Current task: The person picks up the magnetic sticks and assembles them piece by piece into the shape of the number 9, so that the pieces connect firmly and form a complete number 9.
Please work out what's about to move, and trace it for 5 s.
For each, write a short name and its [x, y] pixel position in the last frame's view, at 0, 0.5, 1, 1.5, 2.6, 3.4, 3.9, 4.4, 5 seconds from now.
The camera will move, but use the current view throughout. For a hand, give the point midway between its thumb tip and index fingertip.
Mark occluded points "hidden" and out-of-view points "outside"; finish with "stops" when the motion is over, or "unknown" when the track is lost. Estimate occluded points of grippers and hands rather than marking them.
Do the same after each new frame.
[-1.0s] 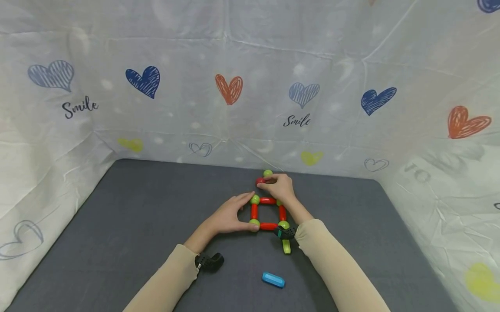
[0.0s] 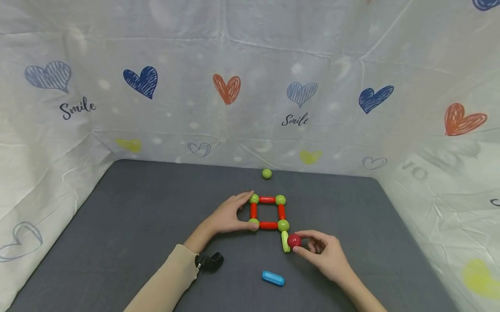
red magnetic ball: [294, 241] [290, 266] [291, 260] stops
right hand: [292, 243] [288, 266] [289, 262] stops

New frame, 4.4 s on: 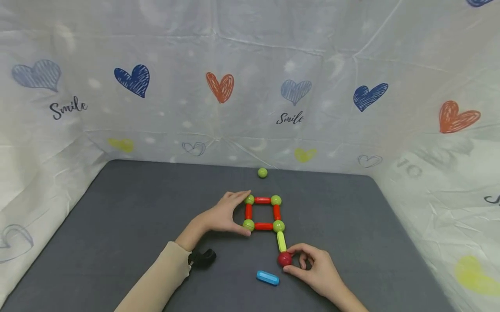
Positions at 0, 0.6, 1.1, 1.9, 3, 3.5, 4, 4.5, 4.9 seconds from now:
left hand: [251, 209] [250, 211] [249, 211] [249, 211] [246, 209] [266, 276] [266, 282] [266, 279] [265, 272]
right hand: [283, 262] [282, 261] [287, 238] [277, 210] stops

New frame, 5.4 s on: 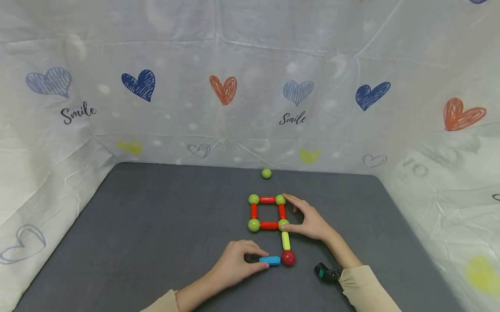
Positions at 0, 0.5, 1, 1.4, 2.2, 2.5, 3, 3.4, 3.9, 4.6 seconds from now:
green magnetic ball: [266, 173] [266, 173] [266, 173] [266, 173] [266, 173] [266, 173] [266, 173] [267, 173] [267, 173] [267, 185]
left hand: [268, 263] [270, 261] [270, 261] [269, 260] [259, 229] [256, 192] [261, 175] [264, 172] [267, 172] [267, 185]

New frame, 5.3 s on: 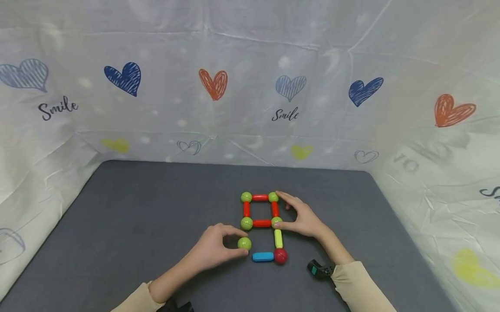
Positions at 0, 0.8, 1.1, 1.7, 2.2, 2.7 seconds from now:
green magnetic ball: [245, 244] [245, 249] [244, 248] [245, 248] [246, 254] [247, 256]
left hand: [247, 244] [248, 252] [249, 251] [248, 251] [249, 256] [249, 260]
right hand: [274, 209] [272, 212] [269, 242] [264, 259] stops

